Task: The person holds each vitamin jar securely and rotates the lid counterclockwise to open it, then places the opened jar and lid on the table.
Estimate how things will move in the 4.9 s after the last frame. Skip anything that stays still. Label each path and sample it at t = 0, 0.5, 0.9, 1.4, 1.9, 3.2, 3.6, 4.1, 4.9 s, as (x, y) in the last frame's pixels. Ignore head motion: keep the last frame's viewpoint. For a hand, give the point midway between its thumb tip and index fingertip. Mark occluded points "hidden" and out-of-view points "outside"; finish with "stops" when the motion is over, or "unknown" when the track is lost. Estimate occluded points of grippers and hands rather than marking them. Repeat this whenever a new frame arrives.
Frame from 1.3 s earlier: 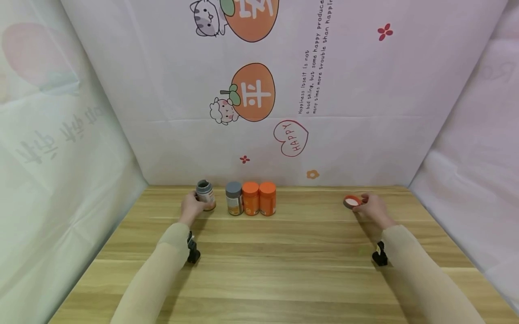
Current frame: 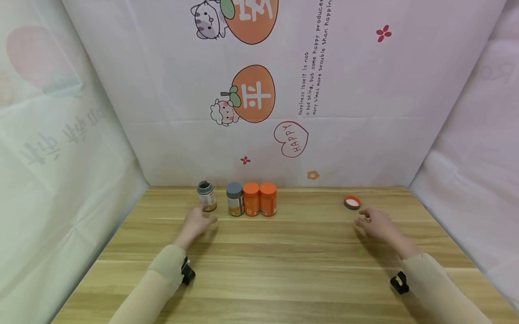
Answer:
gray vitamin jar: (235, 202) (235, 202) (235, 202) (235, 202) (235, 202) (233, 203) (232, 205) (238, 211) (252, 214)
gray lid with orange interior: (234, 189) (234, 189) (234, 189) (234, 189) (235, 188) (231, 188) (231, 190) (238, 195) (257, 203)
left hand: (217, 210) (226, 210) (232, 207) (237, 204) (241, 203) (242, 202) (240, 204) (245, 213) (259, 219)
right hand: (362, 217) (348, 219) (341, 222) (332, 219) (329, 219) (327, 219) (327, 220) (326, 221) (321, 222)

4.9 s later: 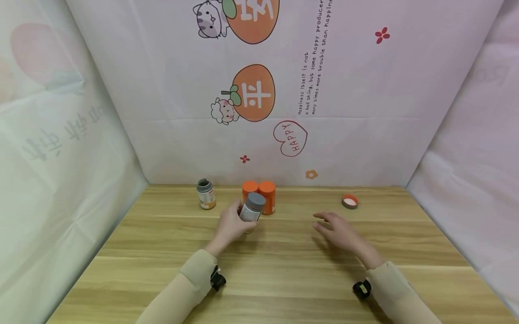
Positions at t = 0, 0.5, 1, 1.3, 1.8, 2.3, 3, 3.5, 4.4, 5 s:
gray vitamin jar: (251, 212) (258, 214) (265, 217) (268, 219) (272, 222) (276, 224) (281, 228) (283, 231) stops
gray lid with orange interior: (256, 201) (265, 203) (273, 207) (278, 210) (282, 213) (285, 216) (292, 220) (295, 223) stops
left hand: (258, 216) (264, 220) (270, 223) (274, 226) (277, 228) (281, 230) (286, 235) (287, 239) (292, 237) (292, 242)
right hand: (319, 220) (312, 221) (306, 221) (304, 221) (302, 220) (299, 216) (293, 215) (292, 219) stops

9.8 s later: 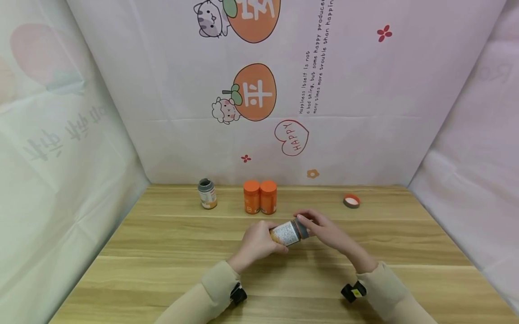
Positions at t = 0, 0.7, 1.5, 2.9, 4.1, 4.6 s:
right hand: (302, 217) (302, 219) (303, 225) (302, 223) (304, 229) (304, 222)

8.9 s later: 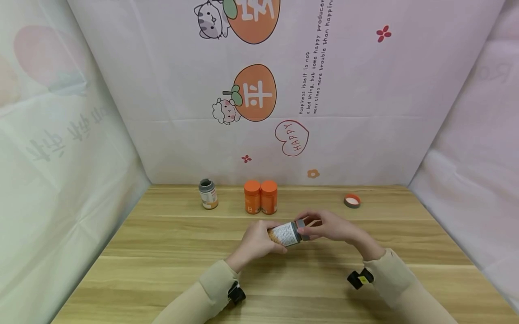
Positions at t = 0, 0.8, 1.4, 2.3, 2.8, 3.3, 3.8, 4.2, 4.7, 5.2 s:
gray vitamin jar: (285, 235) (284, 234) (284, 230) (281, 226) (274, 219) (268, 217) (260, 217) (255, 216) (250, 215) (242, 213)
gray lid with orange interior: (302, 229) (301, 227) (303, 222) (305, 214) (310, 214) (315, 214) (322, 214) (324, 215) (328, 214) (334, 216)
left hand: (292, 239) (291, 238) (291, 236) (291, 232) (281, 225) (275, 222) (269, 221) (264, 220) (258, 218) (250, 217)
right hand: (302, 227) (303, 230) (304, 224) (307, 213) (314, 214) (319, 213) (325, 213) (327, 214) (330, 213) (335, 213)

